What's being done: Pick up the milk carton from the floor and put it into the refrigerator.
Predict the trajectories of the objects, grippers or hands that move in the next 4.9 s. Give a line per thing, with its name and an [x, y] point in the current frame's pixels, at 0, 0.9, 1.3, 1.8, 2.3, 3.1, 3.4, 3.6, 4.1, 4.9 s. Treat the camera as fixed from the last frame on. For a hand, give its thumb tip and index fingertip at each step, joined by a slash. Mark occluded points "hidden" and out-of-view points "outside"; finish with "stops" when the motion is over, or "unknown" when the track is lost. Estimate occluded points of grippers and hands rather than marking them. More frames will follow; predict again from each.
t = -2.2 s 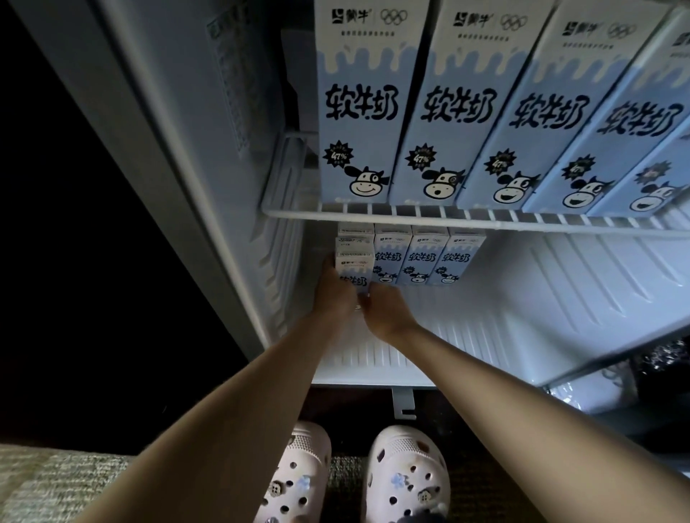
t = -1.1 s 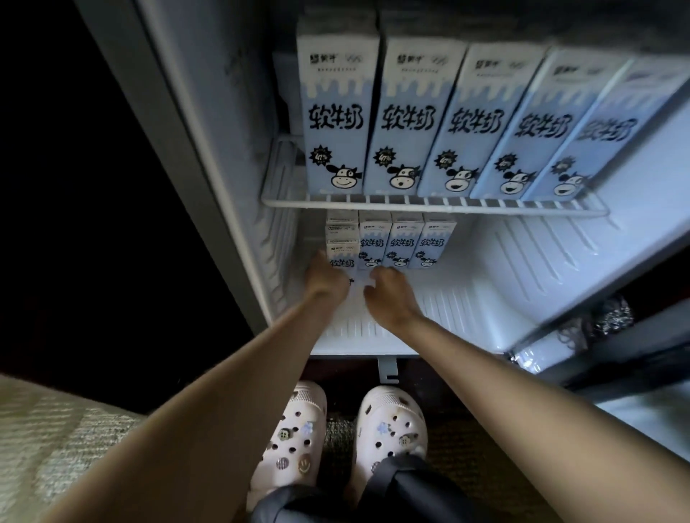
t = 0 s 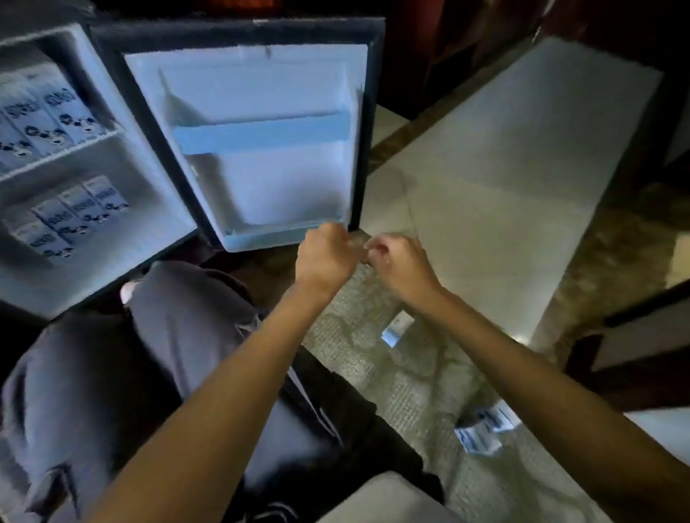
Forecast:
blue and white milk carton: [478, 438] hidden hidden [472, 385] [473, 367] [458, 347] [417, 286] [353, 242] [57, 178] outside
blue and white milk carton: [501, 416] [501, 416] [501, 416] [501, 416] [501, 416] [466, 382] [424, 292] [371, 243] [159, 187] [65, 218]
left hand: [345, 236]/[346, 239] [457, 372]/[454, 369] [449, 374]/[448, 372] [435, 391]/[438, 354] [438, 379]/[430, 345] [422, 361]/[410, 329] [384, 297]/[363, 269] [336, 255]/[311, 232] [140, 202]/[98, 187] [32, 242]/[15, 225]
right hand: [374, 249]/[366, 246] [480, 423]/[488, 400] [480, 450]/[480, 419] [441, 391]/[433, 366] [481, 356]/[485, 341] [460, 383]/[467, 373] [418, 298]/[429, 299] [362, 237]/[365, 235] [168, 179]/[188, 180] [75, 218]/[83, 214]

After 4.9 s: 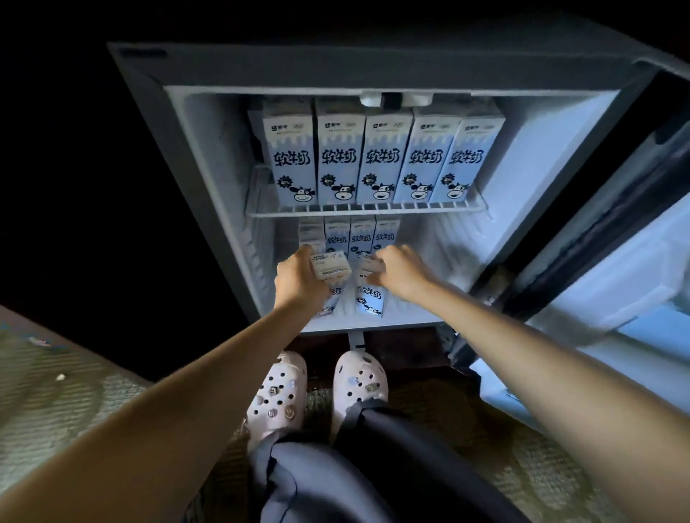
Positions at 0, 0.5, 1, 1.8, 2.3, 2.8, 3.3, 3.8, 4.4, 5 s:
blue and white milk carton: [330, 280] [322, 273] [312, 273] [316, 276] [373, 268] [376, 257] [366, 257] [364, 255] stops
blue and white milk carton: [371, 286] [343, 254] [339, 257] [340, 254] stops
left hand: [323, 288]/[320, 258] [317, 280]/[319, 254] [309, 281]/[310, 261] [313, 282]/[313, 259] [371, 271]/[365, 254] [354, 246]/[365, 241] [326, 266]/[337, 223] [318, 268]/[337, 222] [418, 285]/[419, 279] outside
right hand: [368, 276]/[374, 271] [345, 247]/[342, 228] [342, 263]/[355, 241] [344, 269]/[349, 262] [363, 284]/[365, 276] [361, 273]/[369, 258] [361, 264]/[370, 249] [360, 269]/[374, 255] [462, 302]/[455, 287] outside

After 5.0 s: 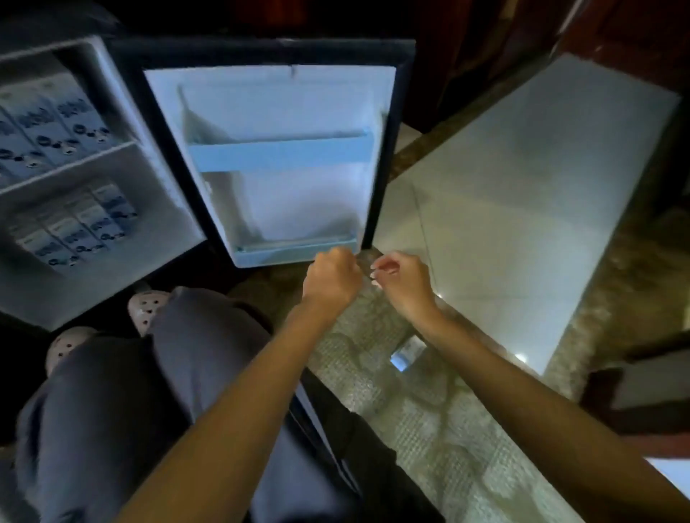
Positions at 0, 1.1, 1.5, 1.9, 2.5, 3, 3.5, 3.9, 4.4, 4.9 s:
blue and white milk carton: [408, 353] [406, 362] [383, 307] [316, 228] [105, 177] [100, 207] [130, 208] [129, 214] [124, 206] [128, 207]
left hand: [347, 264]/[351, 263] [380, 347]/[380, 347] [373, 332]/[366, 317] [324, 249]/[309, 246] [148, 185]/[113, 197] [78, 219]/[81, 214] [65, 239]/[51, 208] [70, 239]/[69, 200] stops
right hand: [377, 274]/[370, 271] [400, 358]/[402, 348] [370, 299]/[388, 280] [299, 213]/[313, 192] [135, 229]/[148, 191] [105, 232]/[127, 210] [131, 229]/[144, 219] [126, 232]/[142, 217] [124, 230]/[136, 209] [126, 232]/[141, 214]

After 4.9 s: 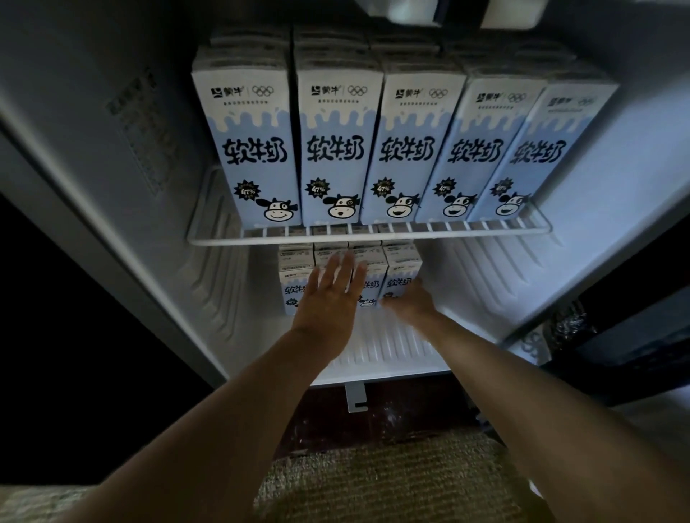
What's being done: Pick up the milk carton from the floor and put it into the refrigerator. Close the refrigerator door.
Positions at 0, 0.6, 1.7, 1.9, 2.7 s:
mini refrigerator door: [631, 377] [631, 377] outside outside hidden
left hand: [335, 299]/[362, 248] [372, 328]/[382, 301] unknown
right hand: [380, 302]/[403, 282] [465, 319]/[452, 310] unknown

